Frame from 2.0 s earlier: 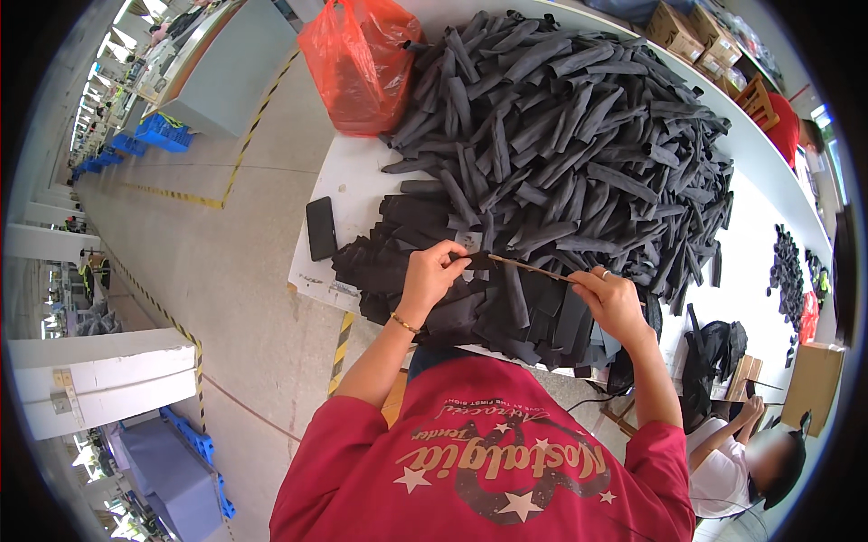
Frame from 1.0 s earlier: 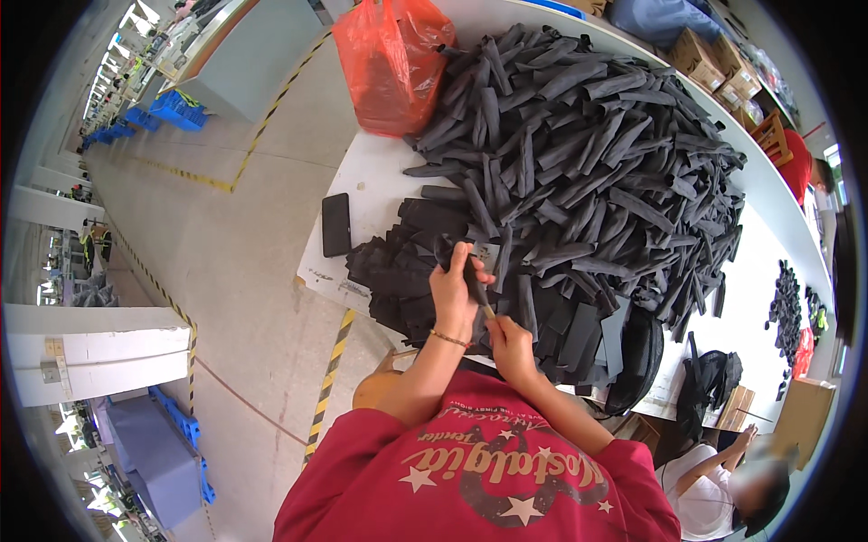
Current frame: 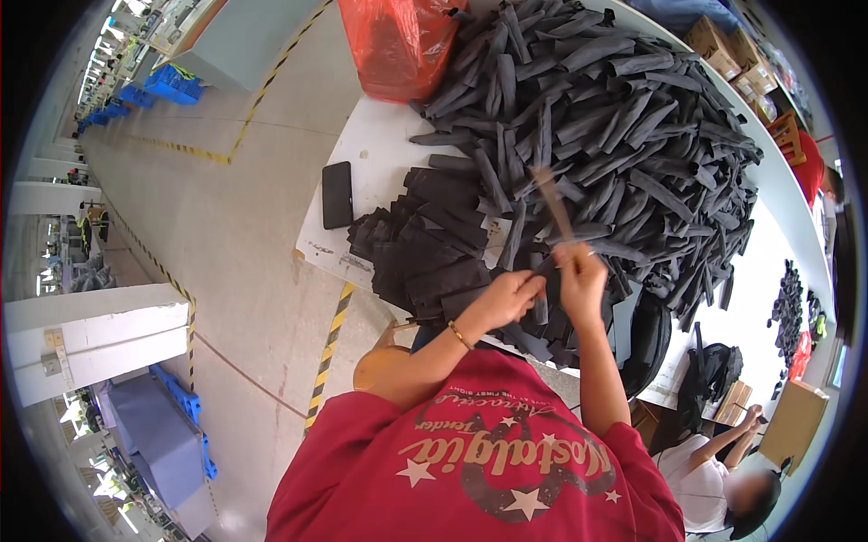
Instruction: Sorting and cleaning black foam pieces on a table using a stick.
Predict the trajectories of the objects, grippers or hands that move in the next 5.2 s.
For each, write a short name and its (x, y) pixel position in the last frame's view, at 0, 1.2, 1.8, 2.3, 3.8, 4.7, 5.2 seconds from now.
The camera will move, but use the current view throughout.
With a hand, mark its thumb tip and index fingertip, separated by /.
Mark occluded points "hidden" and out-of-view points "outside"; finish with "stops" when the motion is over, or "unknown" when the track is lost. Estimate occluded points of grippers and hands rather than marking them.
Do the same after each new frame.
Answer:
flat wooden stick: (555, 207) (524, 256) (493, 251) (519, 316) (626, 41) (536, 272) (530, 261)
black fabric sleeve: hidden (524, 259) (484, 247) (499, 262) (564, 63) hidden hidden
black fabric sleeve: hidden hidden hidden hidden hidden (487, 235) (532, 261)
left hand: (546, 285)/(539, 298) (514, 252)/(513, 248) (483, 227)/(495, 232) (491, 220)/(501, 239) (490, 276)/(489, 285) (483, 228)/(484, 225) (521, 262)/(524, 254)
right hand: (564, 248)/(565, 255) (547, 276)/(544, 262) (507, 289)/(507, 278) (537, 354)/(540, 352) (590, 81)/(587, 88) (564, 304)/(564, 298) (543, 283)/(541, 270)

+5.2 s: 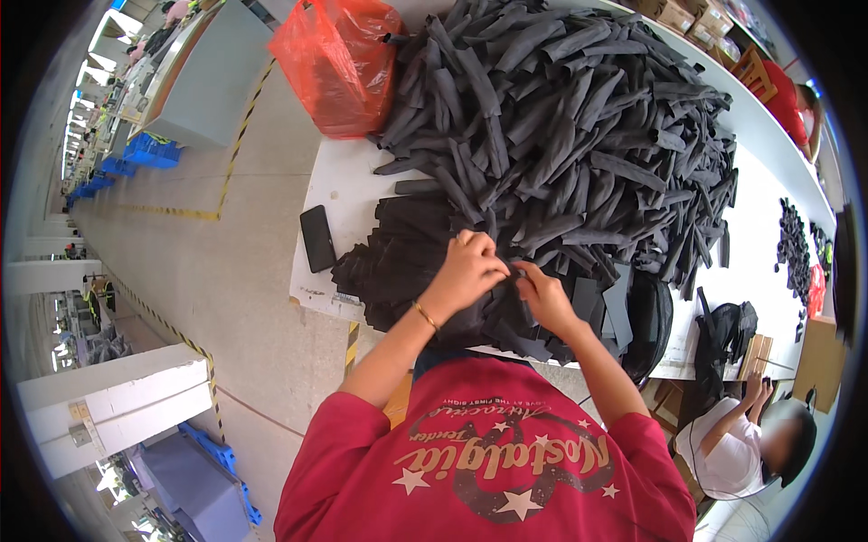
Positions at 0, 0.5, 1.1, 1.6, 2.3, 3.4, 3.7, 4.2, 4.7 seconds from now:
flat wooden stick: (507, 268) (459, 248) (483, 307) (496, 315) (468, 256) (471, 253) (442, 259) (467, 311) (460, 315)
black fabric sleeve: (507, 268) (461, 256) (453, 264) (462, 270) (495, 302) hidden hidden hidden hidden
black fabric sleeve: hidden hidden hidden hidden (406, 215) (461, 244) (443, 257) (445, 273) (425, 265)
left hand: (495, 272)/(495, 264) (451, 248)/(464, 249) (438, 225)/(448, 244) (455, 238)/(467, 250) (385, 221)/(394, 226) (455, 238)/(444, 211) (428, 244)/(443, 243) (421, 238)/(438, 244) (398, 240)/(414, 253)
right hand: (524, 287)/(520, 274) (486, 291)/(484, 278) (510, 339)/(509, 337) (522, 352)/(525, 350) (487, 308)/(492, 296) (490, 273)/(485, 265) (464, 288)/(464, 288) (489, 337)/(492, 340) (492, 348)/(494, 355)

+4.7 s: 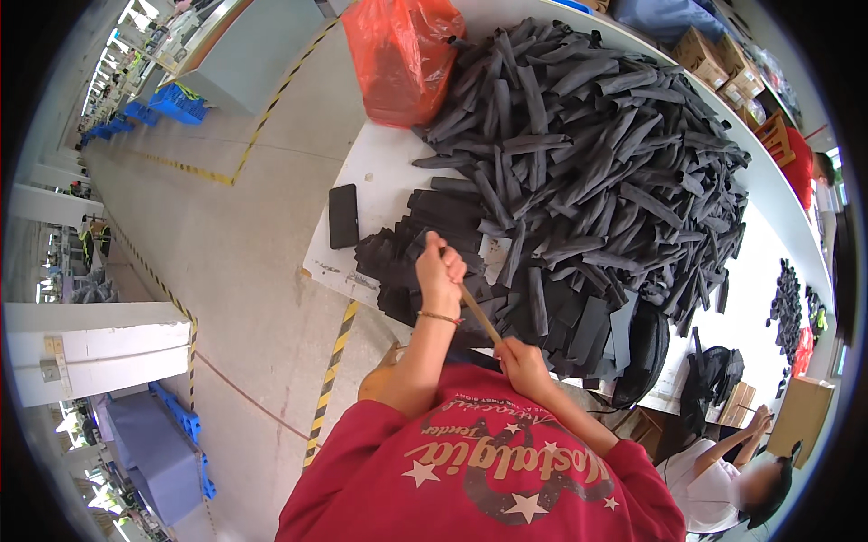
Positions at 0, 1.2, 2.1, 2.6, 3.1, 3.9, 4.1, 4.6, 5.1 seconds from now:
flat wooden stick: (477, 312) (584, 72) (516, 258) (500, 246) (458, 250) (474, 287) (486, 307) (496, 309) (522, 284)
black fabric sleeve: (446, 260) (529, 104) hidden hidden hidden hidden hidden hidden hidden
black fabric sleeve: hidden (450, 207) (463, 223) (493, 241) (451, 246) (456, 252) (461, 257) (479, 267) (447, 244)
left hand: (430, 229)/(443, 244) (468, 229)/(466, 223) (454, 222)/(452, 219) (477, 238)/(479, 230) (449, 234)/(464, 232) (447, 218)/(461, 224) (452, 218)/(467, 229) (474, 229)/(488, 244) (422, 209)/(448, 220)
right hand: (504, 347)/(503, 355) (559, 113)/(575, 108) (547, 285)/(547, 276) (523, 269)/(521, 254) (481, 284)/(478, 275) (484, 314)/(485, 312) (505, 344)/(505, 345) (515, 337)/(513, 339) (535, 327)/(543, 336)

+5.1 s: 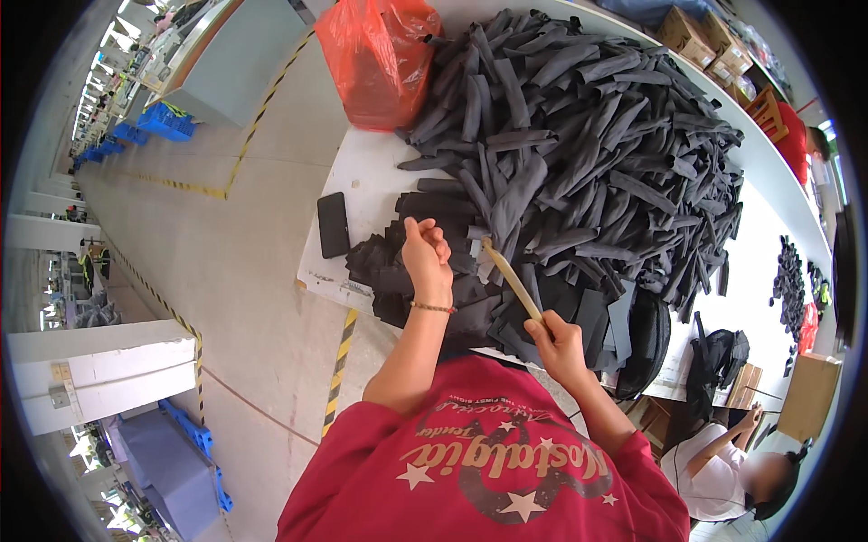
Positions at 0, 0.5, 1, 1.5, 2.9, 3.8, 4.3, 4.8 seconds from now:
flat wooden stick: (514, 283) (481, 355) (464, 258) (591, 128) (499, 266) (482, 281) (489, 272) (472, 232)
black fabric sleeve: (437, 248) (455, 208) (478, 270) (547, 130) hidden hidden hidden hidden
black fabric sleeve: hidden hidden hidden (445, 207) (494, 269) (396, 199) (421, 209) (459, 233)
left hand: (409, 214)/(436, 224) (431, 168)/(442, 175) (456, 225)/(459, 234) (458, 219)/(456, 209) (489, 274)/(493, 259) (401, 183)/(417, 184) (416, 189)/(430, 188) (470, 228)/(483, 235)
right hand: (530, 326)/(539, 335) (516, 370)/(525, 372) (486, 308)/(491, 307) (574, 175)/(580, 168) (528, 282)/(520, 262) (501, 334)/(501, 333) (519, 317)/(523, 314) (490, 279)/(491, 275)

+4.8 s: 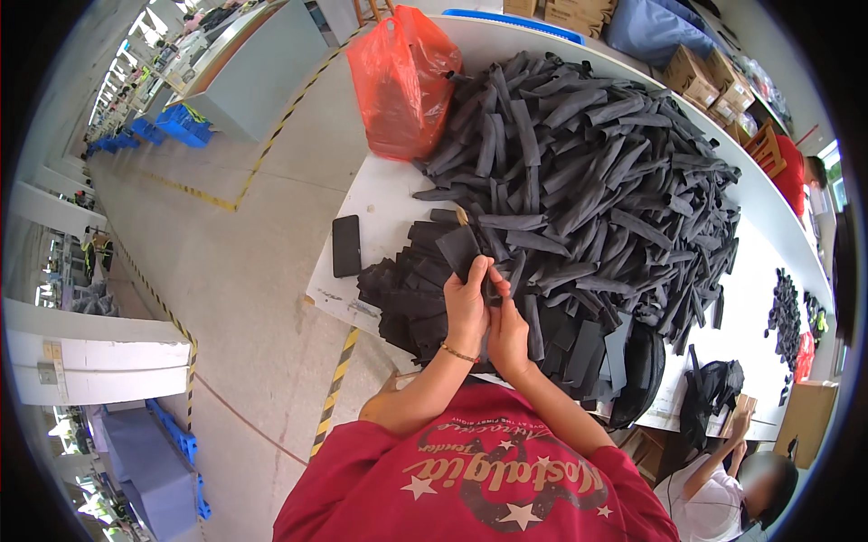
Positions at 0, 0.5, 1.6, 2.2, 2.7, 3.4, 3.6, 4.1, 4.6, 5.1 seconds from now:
flat wooden stick: (480, 260) (469, 330) (580, 125) (510, 261) (493, 265) (460, 250) (479, 299) (503, 326) (489, 373) (517, 218)
black fabric sleeve: (468, 260) (435, 270) (516, 176) hidden hidden hidden hidden hidden hidden hidden
black fabric sleeve: hidden hidden hidden (461, 245) (490, 261) (462, 261) (463, 267) (481, 281) (436, 298) (496, 288)
left hand: (480, 255)/(491, 263) (425, 230)/(438, 242) (468, 320)/(471, 332) (449, 248)/(448, 246) (480, 253)/(476, 236) (457, 249)/(470, 251) (453, 238)/(465, 242) (460, 243)/(480, 250) (401, 243)/(415, 257) (444, 234)/(456, 238)
right hand: (494, 305)/(496, 302) (498, 371)/(499, 372) (550, 145)/(545, 152) (551, 284)/(548, 272) (508, 283)/(506, 271) (482, 298)/(484, 287) (484, 314)/(487, 312) (519, 357)/(520, 358) (522, 402)/(523, 401) (504, 268)/(504, 274)

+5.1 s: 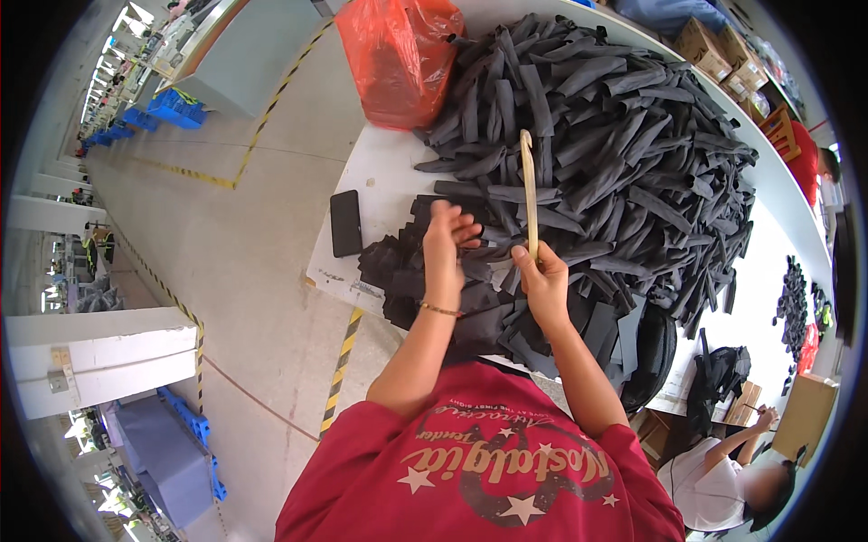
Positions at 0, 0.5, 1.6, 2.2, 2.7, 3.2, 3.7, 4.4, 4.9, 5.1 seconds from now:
flat wooden stick: (530, 195) (570, 59) (522, 255) (466, 250) (480, 297) (518, 273) (517, 168) (531, 165) (518, 228) (517, 234)
black fabric sleeve: (507, 271) (516, 130) hidden hidden hidden hidden hidden hidden hidden hidden
black fabric sleeve: hidden hidden (476, 231) (463, 252) (458, 257) (477, 264) (504, 250) hidden hidden hidden
left hand: (450, 212)/(463, 216) (484, 253)/(480, 274) (468, 232)/(466, 228) (462, 240)/(477, 239) (451, 223)/(465, 233) (427, 210)/(447, 215) (505, 266)/(504, 285) (465, 206)/(465, 203) (463, 204)/(466, 201) (471, 209)/(474, 205)
right hand: (515, 250)/(516, 256) (531, 102)/(530, 110) (551, 275)/(550, 262) (487, 286)/(489, 288) (497, 329)/(500, 329) (516, 327)/(531, 305) (520, 223)/(529, 234) (563, 208)/(566, 196) (563, 259)/(560, 247) (563, 265)/(561, 252)

